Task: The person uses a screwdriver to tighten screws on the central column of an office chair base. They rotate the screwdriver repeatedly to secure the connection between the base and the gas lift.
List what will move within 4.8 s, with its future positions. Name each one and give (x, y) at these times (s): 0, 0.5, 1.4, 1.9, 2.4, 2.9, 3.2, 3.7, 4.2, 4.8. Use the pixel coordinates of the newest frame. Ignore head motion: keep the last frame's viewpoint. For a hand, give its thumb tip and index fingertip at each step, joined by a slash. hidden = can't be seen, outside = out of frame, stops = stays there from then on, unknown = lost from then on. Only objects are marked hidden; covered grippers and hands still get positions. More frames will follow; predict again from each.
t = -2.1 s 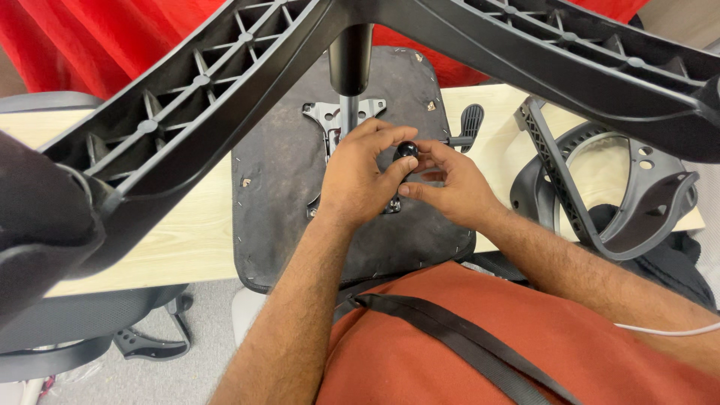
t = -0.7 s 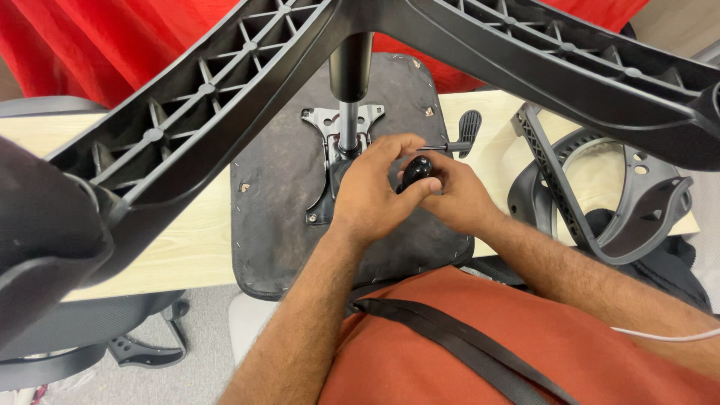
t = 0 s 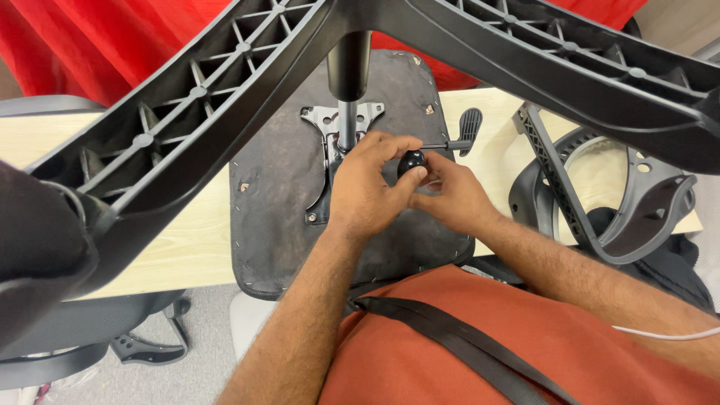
black-handled screwdriver: (409, 165) (413, 168) (415, 176) (410, 176) (414, 177) (410, 178) (409, 180) (413, 172) stops
left hand: (419, 174)/(416, 146) (419, 182)/(428, 132) (437, 192)/(421, 141) (427, 187)/(420, 152) (433, 192)/(426, 143) (433, 188)/(419, 158) (438, 192)/(410, 168) (420, 183)/(419, 152) (434, 187)/(419, 141) (442, 183)/(421, 157)
right hand: (405, 197)/(409, 167) (411, 192)/(403, 178) (420, 198)/(411, 183) (407, 205)/(402, 171) (414, 197)/(404, 175) (406, 204)/(408, 160) (415, 196)/(406, 166) (412, 195)/(406, 164) (418, 188)/(409, 171) (415, 193)/(417, 160)

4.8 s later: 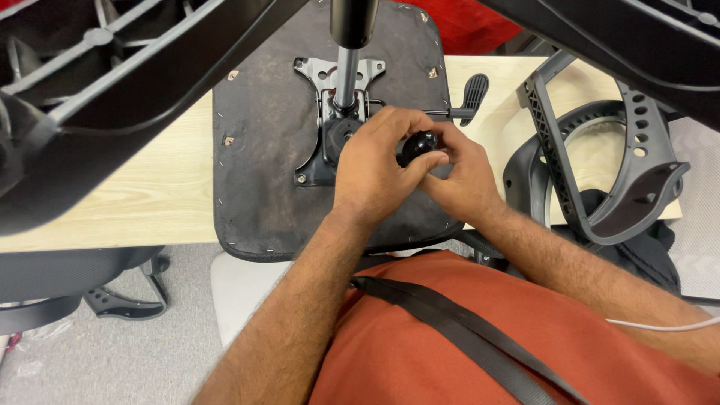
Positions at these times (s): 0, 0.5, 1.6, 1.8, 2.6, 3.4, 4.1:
black-handled screwdriver: (416, 147) (421, 145) (415, 132) (409, 136) (417, 139) (425, 146) (410, 138)
left hand: (444, 158)/(424, 128) (426, 161)/(436, 112) (430, 142)/(431, 112) (436, 145)/(410, 125) (417, 150)/(434, 118) (440, 165)/(431, 110) (426, 152)/(408, 124)
right hand: (413, 169)/(418, 134) (420, 161)/(412, 145) (424, 153)/(418, 115) (421, 160)/(417, 119) (417, 165)/(408, 133) (417, 170)/(410, 152) (441, 144)/(422, 110)

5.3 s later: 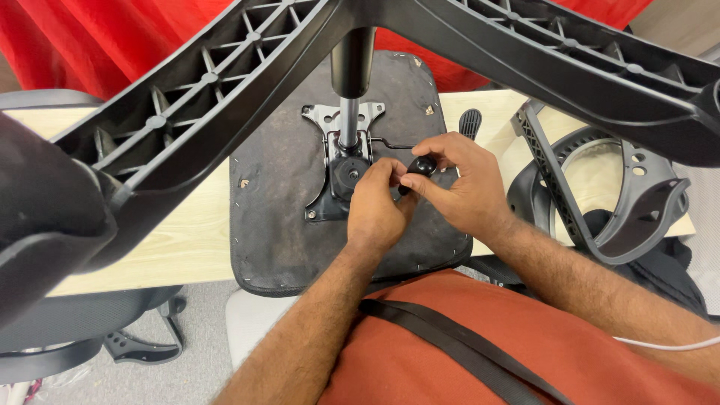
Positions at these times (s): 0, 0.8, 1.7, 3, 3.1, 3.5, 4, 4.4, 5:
left hand: (415, 192)/(403, 174) (410, 190)/(404, 174) (420, 187)/(408, 167) (410, 185)/(410, 162) (411, 186)/(409, 165) (414, 189)/(412, 155) (413, 188)/(403, 176) (413, 188)/(408, 148) (404, 186)/(403, 135)
right hand: (407, 180)/(416, 151) (405, 186)/(413, 146) (412, 172)/(409, 153) (411, 177)/(414, 136) (407, 181)/(419, 138) (423, 173)/(417, 138) (406, 182)/(417, 137) (426, 175)/(415, 134) (410, 175)/(412, 140)

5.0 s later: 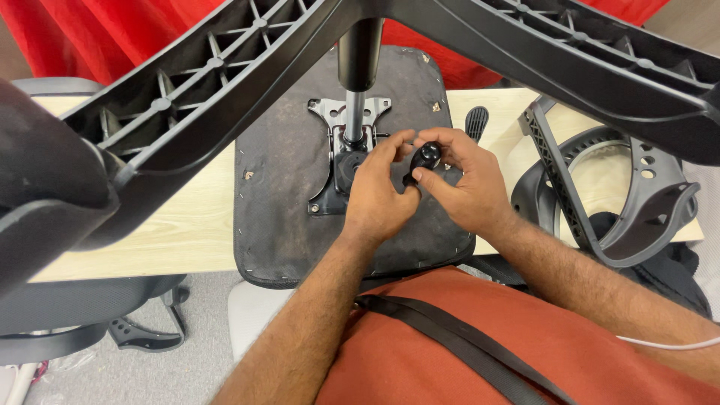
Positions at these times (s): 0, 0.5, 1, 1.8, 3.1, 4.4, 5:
left hand: (411, 185)/(411, 133) (427, 172)/(432, 139) (447, 181)/(430, 142) (438, 180)/(425, 154) (448, 185)/(417, 138) (447, 184)/(422, 159) (435, 180)/(450, 143)
right hand: (418, 174)/(420, 139) (423, 188)/(413, 158) (419, 186)/(415, 175) (416, 193)/(418, 173) (418, 188)/(417, 156) (421, 196)/(416, 175) (425, 189)/(415, 178)

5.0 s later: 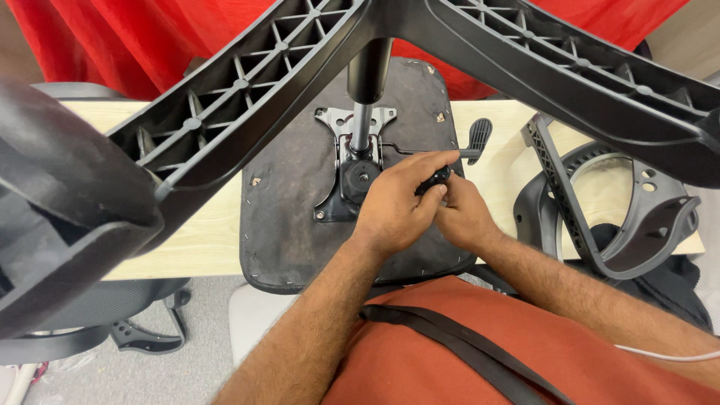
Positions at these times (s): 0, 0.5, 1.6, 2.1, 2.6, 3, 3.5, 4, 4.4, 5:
left hand: (439, 191)/(455, 155) (454, 197)/(434, 161) (446, 192)/(435, 135) (446, 191)/(425, 160) (433, 193)/(441, 143) (446, 193)/(428, 161) (433, 191)/(442, 142) (453, 196)/(434, 146) (439, 189)/(439, 146) (439, 193)/(441, 140)
right hand: (428, 199)/(418, 187) (426, 200)/(419, 182) (426, 192)/(416, 182) (419, 201)/(419, 172) (420, 194)/(413, 181) stops

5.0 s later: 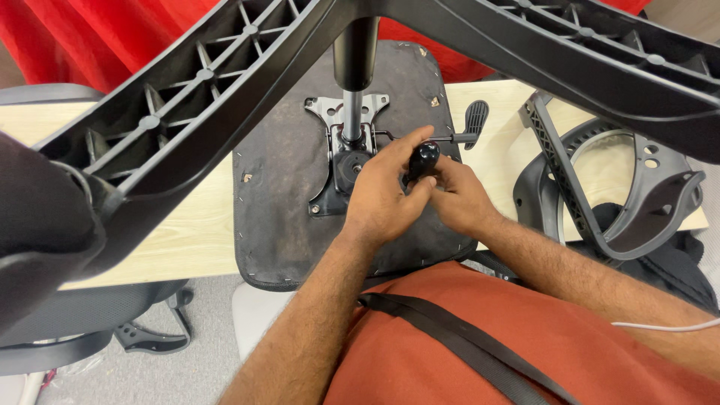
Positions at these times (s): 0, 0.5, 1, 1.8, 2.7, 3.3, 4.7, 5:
black-handled screwdriver: (421, 162) (420, 165) (420, 160) (451, 159) (449, 158) (442, 156) (434, 146) (433, 152)
left hand: (431, 181)/(430, 128) (438, 186)/(419, 145) (432, 177)/(421, 133) (397, 179)/(417, 133) (394, 195)/(394, 181) (398, 200)/(395, 182) (436, 160)/(454, 121) (445, 171)/(437, 140)
right hand: (420, 183)/(407, 166) (418, 188)/(412, 172) (412, 184)/(408, 154) (435, 177)/(430, 158) (432, 176)/(432, 159) (426, 174)/(424, 158) (421, 176)/(414, 153) (418, 179)/(422, 154)

